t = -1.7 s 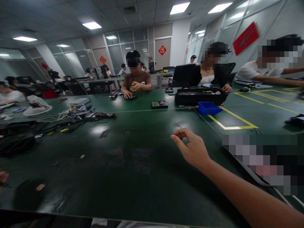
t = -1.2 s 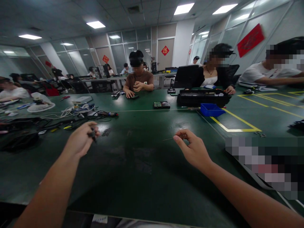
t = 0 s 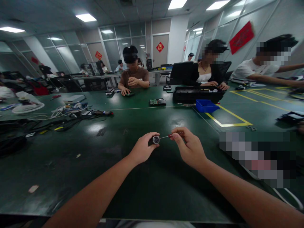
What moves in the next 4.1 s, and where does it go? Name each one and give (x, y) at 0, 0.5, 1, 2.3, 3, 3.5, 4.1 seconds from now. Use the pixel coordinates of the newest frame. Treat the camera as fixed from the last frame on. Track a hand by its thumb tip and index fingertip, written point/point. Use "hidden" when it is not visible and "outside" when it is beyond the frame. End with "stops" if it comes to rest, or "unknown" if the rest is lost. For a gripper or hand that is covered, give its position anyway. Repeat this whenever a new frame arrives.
black connector with metal rim: (154, 140) (153, 139) (154, 140) (154, 138) (153, 139) (153, 140) (148, 135)
left hand: (158, 145)/(160, 136) (157, 144)/(159, 135) (158, 145)/(160, 136) (156, 143)/(159, 133) (156, 144)/(158, 134) (157, 145)/(158, 135) (153, 138)/(153, 131)
right hand: (174, 134)/(171, 133) (171, 136)/(170, 135) (172, 135)/(168, 132) (178, 125)/(175, 128) (177, 129)/(174, 131) (175, 131)/(172, 133) (177, 129)/(174, 131)

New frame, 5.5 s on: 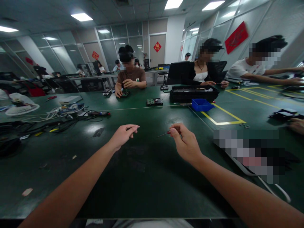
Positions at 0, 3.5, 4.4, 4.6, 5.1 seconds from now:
black connector with metal rim: hidden (31, 153) (148, 135) (149, 138) (150, 137)
left hand: (137, 127)/(139, 128) (37, 148)/(33, 143) (152, 139)/(153, 132) (152, 143)/(155, 133) (153, 143)/(155, 134)

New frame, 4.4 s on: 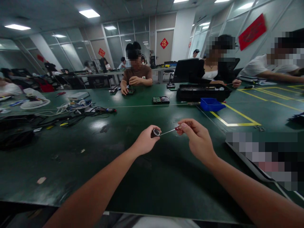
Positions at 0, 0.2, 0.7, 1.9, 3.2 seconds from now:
right hand: (181, 124)/(177, 124) (179, 128)/(176, 126) (176, 129)/(175, 130) (181, 123)/(177, 128) (178, 128)/(176, 129)

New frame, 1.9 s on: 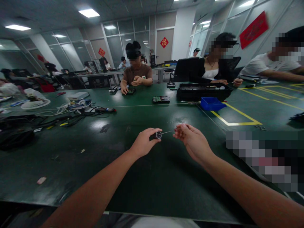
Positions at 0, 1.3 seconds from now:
left hand: (160, 140)/(162, 131) (155, 136)/(156, 129)

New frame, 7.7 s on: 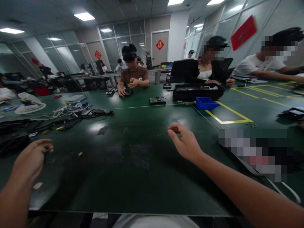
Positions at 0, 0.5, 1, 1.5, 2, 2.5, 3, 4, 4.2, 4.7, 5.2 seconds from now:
black connector with metal rim: hidden (143, 132) (151, 134) (152, 135) (154, 137) (155, 138) (153, 136) (154, 137) (154, 138) (148, 131) hidden
right hand: (169, 131)/(167, 130) (165, 135)/(166, 137) (172, 132)/(169, 129) (169, 132)/(167, 130) (169, 133)/(167, 131) (171, 131)/(167, 133) (171, 129)/(169, 127) (171, 130)/(169, 130) (171, 131)/(168, 131) (175, 127)/(172, 129) (176, 126)/(173, 127)

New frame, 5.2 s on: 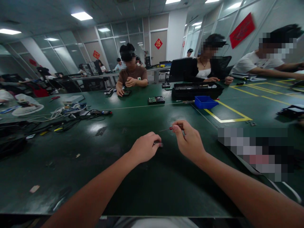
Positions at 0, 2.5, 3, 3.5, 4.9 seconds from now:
small red-handled screwdriver: (171, 129) (168, 130) (168, 130) (168, 131) (165, 134)
black connector with metal rim: hidden hidden hidden (33, 159) (151, 139)
right hand: (174, 126)/(171, 127) (170, 128)/(168, 129) (170, 129)/(168, 129) (170, 129)/(168, 129) (168, 132)/(166, 130)

